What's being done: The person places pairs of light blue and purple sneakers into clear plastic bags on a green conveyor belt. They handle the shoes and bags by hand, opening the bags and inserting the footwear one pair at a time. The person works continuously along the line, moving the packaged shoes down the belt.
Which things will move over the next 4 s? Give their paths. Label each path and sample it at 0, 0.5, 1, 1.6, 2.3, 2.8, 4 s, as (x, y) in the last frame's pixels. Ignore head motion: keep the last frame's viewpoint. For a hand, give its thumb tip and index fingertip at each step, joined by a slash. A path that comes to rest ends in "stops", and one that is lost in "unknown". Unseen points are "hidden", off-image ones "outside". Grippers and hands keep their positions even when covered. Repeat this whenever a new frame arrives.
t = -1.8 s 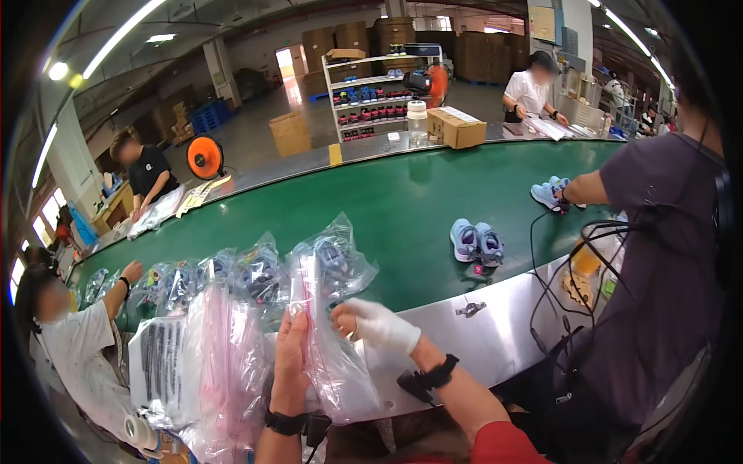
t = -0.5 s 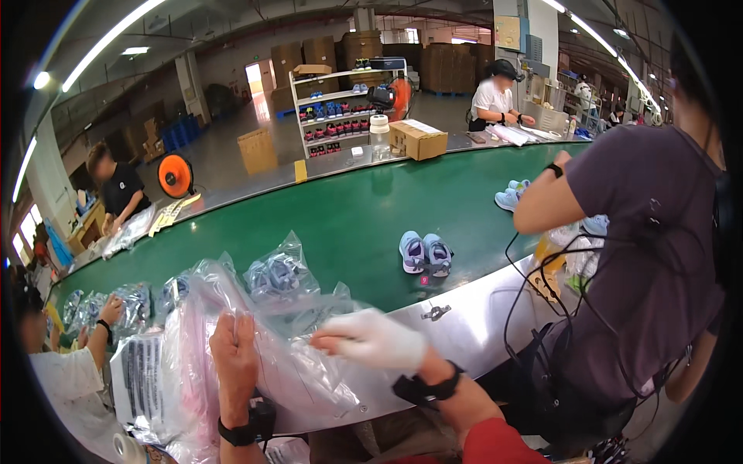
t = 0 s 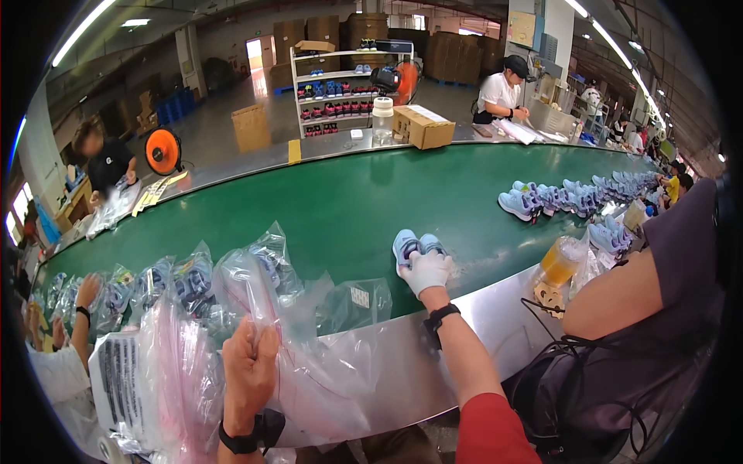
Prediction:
bunch of clear plastic bags: (284, 348) (284, 367) (332, 363) (329, 344) (299, 389) (282, 392) (317, 362)
pair of blue and purple sneakers: (418, 249) (427, 309) (306, 323) (278, 257) (287, 264) stops
clear plastic bag: (346, 325) (331, 347) (312, 354) (291, 267) (296, 263) stops
left hand: (272, 329)/(263, 348) (274, 326)/(264, 343) (369, 368)/(358, 364) (363, 378)/(351, 376) (271, 354)/(275, 348) (248, 366)/(253, 369) (282, 337)/(298, 335)
right hand: (404, 269)/(417, 263) (477, 306)/(449, 284) (314, 386)/(300, 370) (277, 276)/(293, 263) (305, 387)/(307, 391) (335, 368)/(344, 348) (339, 318)/(333, 321)

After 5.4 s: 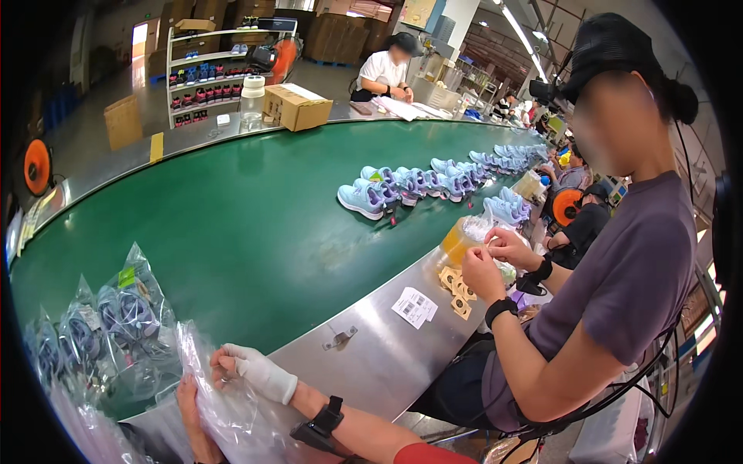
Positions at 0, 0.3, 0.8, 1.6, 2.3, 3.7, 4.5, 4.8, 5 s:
bunch of clear plastic bags: (230, 406) (228, 406) (227, 402) (230, 398) (233, 397) (237, 394) stops
right hand: (221, 358)/(214, 364) (221, 360)/(215, 365) (222, 360)/(215, 366) (224, 356)/(218, 363) (226, 355)/(220, 360) (233, 352)/(227, 356) stops

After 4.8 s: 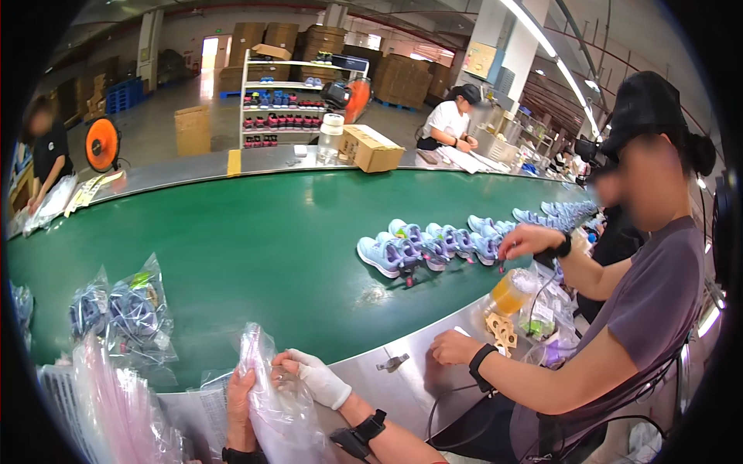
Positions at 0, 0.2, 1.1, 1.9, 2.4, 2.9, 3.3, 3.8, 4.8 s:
bunch of clear plastic bags: (276, 400) (278, 398) (285, 401) (292, 397) (303, 397) (308, 397) (311, 390) stops
pair of blue and purple sneakers: (383, 254) (383, 254) (383, 254) (383, 254) (383, 254) (383, 254) (383, 254) (370, 251) (423, 288)
left hand: (252, 371)/(255, 358) (253, 371)/(256, 358) (258, 368)/(262, 358) (267, 368)/(271, 355) (276, 366)/(279, 355) (278, 366)/(279, 353) (277, 354)/(282, 342) (281, 361)/(281, 345) (282, 341)/(278, 330)
right hand: (286, 361)/(276, 364) (286, 360)/(277, 363) (292, 359)/(280, 362) (300, 357)/(289, 359) (309, 355)/(297, 357) (320, 349)/(307, 353) (358, 303)/(349, 308) (366, 274)/(375, 260) (444, 274)/(405, 272)

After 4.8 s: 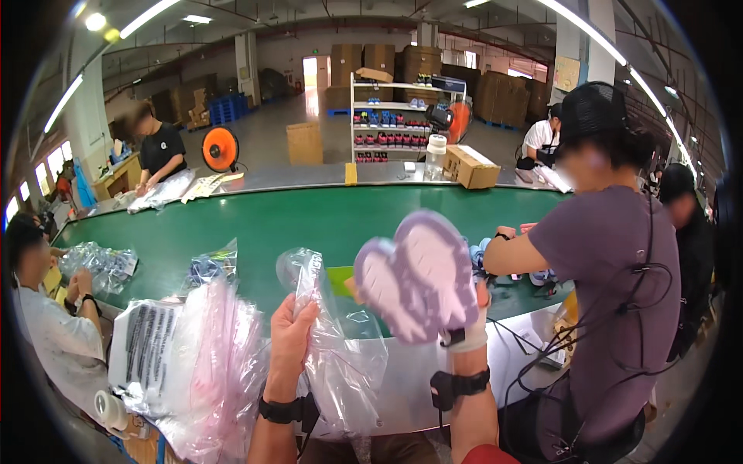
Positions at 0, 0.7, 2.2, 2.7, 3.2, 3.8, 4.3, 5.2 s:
bunch of clear plastic bags: (327, 348) (368, 300) (349, 333) (317, 330) (322, 355) (393, 371) (342, 310) (323, 322)
pair of blue and purple sneakers: (418, 278) (376, 358) (337, 343) (322, 264) (285, 268) stops
pair of blue and purple sneakers: (479, 255) (479, 255) (479, 255) (479, 255) (479, 255) (479, 255) (479, 255) (429, 270)
clear plastic bag: (358, 354) (347, 332) (364, 336) (317, 266) (290, 270) stops
clear plastic bag: hidden hidden hidden hidden (378, 334) (385, 342) (397, 297) (381, 319)
left hand: (314, 303)/(316, 296) (381, 304)/(376, 301) (357, 365)/(345, 372) (309, 319)/(311, 320) (302, 327)/(301, 316) (414, 414)/(405, 415) (321, 305)/(322, 318) (312, 319)/(315, 321)
right hand: (464, 278)/(433, 273) (354, 397)/(353, 387) (322, 336)/(323, 331) (309, 305)/(312, 304) (389, 323)/(393, 325) (355, 354)/(352, 343) (425, 270)/(424, 263) (444, 290)/(446, 285)

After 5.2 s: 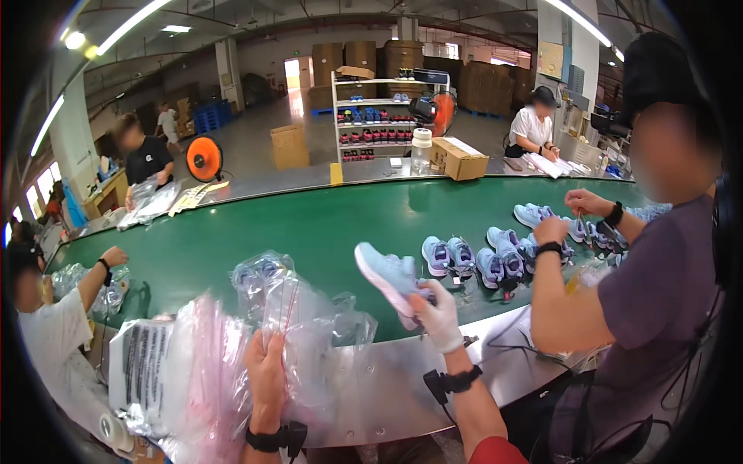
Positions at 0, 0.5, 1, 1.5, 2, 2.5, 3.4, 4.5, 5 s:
bunch of clear plastic bags: (290, 336) (342, 320) (410, 371) (320, 321) (301, 341) (311, 362) (303, 334) (365, 322) (391, 336)
pair of blue and purple sneakers: (392, 282) (303, 342) (326, 369) (318, 301) (284, 286) stops
pair of blue and purple sneakers: (448, 256) (448, 256) (448, 256) (448, 256) (448, 256) (448, 256) (448, 256) (322, 351) (330, 392)
clear plastic bag: (337, 336) (296, 340) (334, 368) (326, 299) (288, 288) stops
clear plastic bag: hidden hidden hidden hidden hidden (342, 360) (355, 339) (315, 345) (332, 351)
left hand: (279, 335)/(283, 336) (358, 339)/(353, 342) (390, 397)/(392, 388) (327, 357)/(326, 356) (296, 337)/(300, 337) (286, 345)/(293, 349) (291, 337)/(292, 346) (346, 334)/(346, 334) (387, 352)/(371, 351)
right hand: (411, 300)/(416, 294) (349, 377)/(360, 365) (339, 391)/(335, 387) (302, 323)/(302, 322) (329, 351)/(321, 354) (355, 369)/(355, 353) (399, 276)/(403, 269) (357, 391)/(369, 376) (339, 416)/(342, 399)

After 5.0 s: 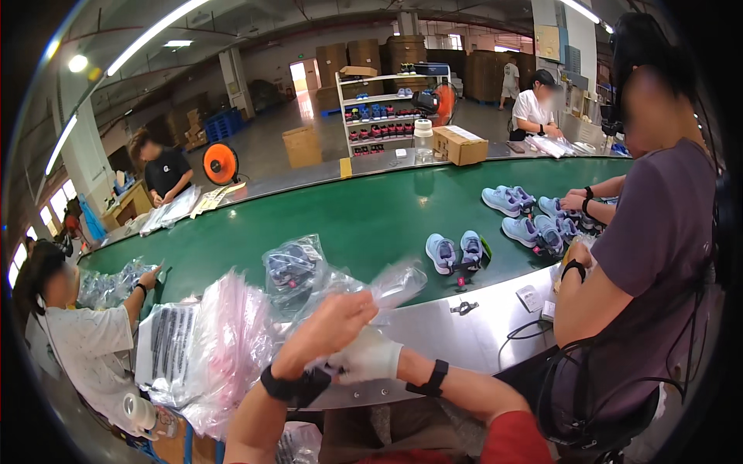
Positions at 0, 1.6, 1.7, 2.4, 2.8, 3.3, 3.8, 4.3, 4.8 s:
bunch of clear plastic bags: (377, 296) (327, 300) (331, 304) (394, 321) (312, 289) (329, 289) (311, 294) (409, 313) (361, 285)
pair of blue and purple sneakers: (323, 342) (340, 235) stops
pair of blue and purple sneakers: (456, 252) (456, 252) (456, 252) (456, 252) (456, 252) (420, 249) (369, 299) (356, 323) (352, 279)
clear plastic bag: (325, 307) (344, 237) stops
clear plastic bag: hidden hidden hidden (364, 293) (350, 299) (368, 302) (347, 340) (350, 313) (355, 270)
left hand: (373, 309)/(362, 311) (300, 288)/(307, 286) (308, 291)/(315, 287) (386, 353)/(382, 364) (299, 290)/(302, 305) (314, 298)/(318, 302) (310, 281)/(316, 285) (417, 340)/(417, 340) (381, 324)/(379, 323)
right hand: (339, 376)/(341, 360) (341, 292)/(341, 300) (338, 301)/(338, 309) (356, 329)/(353, 318) (365, 292)/(367, 289) (408, 271)/(420, 263) (404, 310)/(401, 301) (355, 339)/(362, 332) (341, 300)/(346, 294)

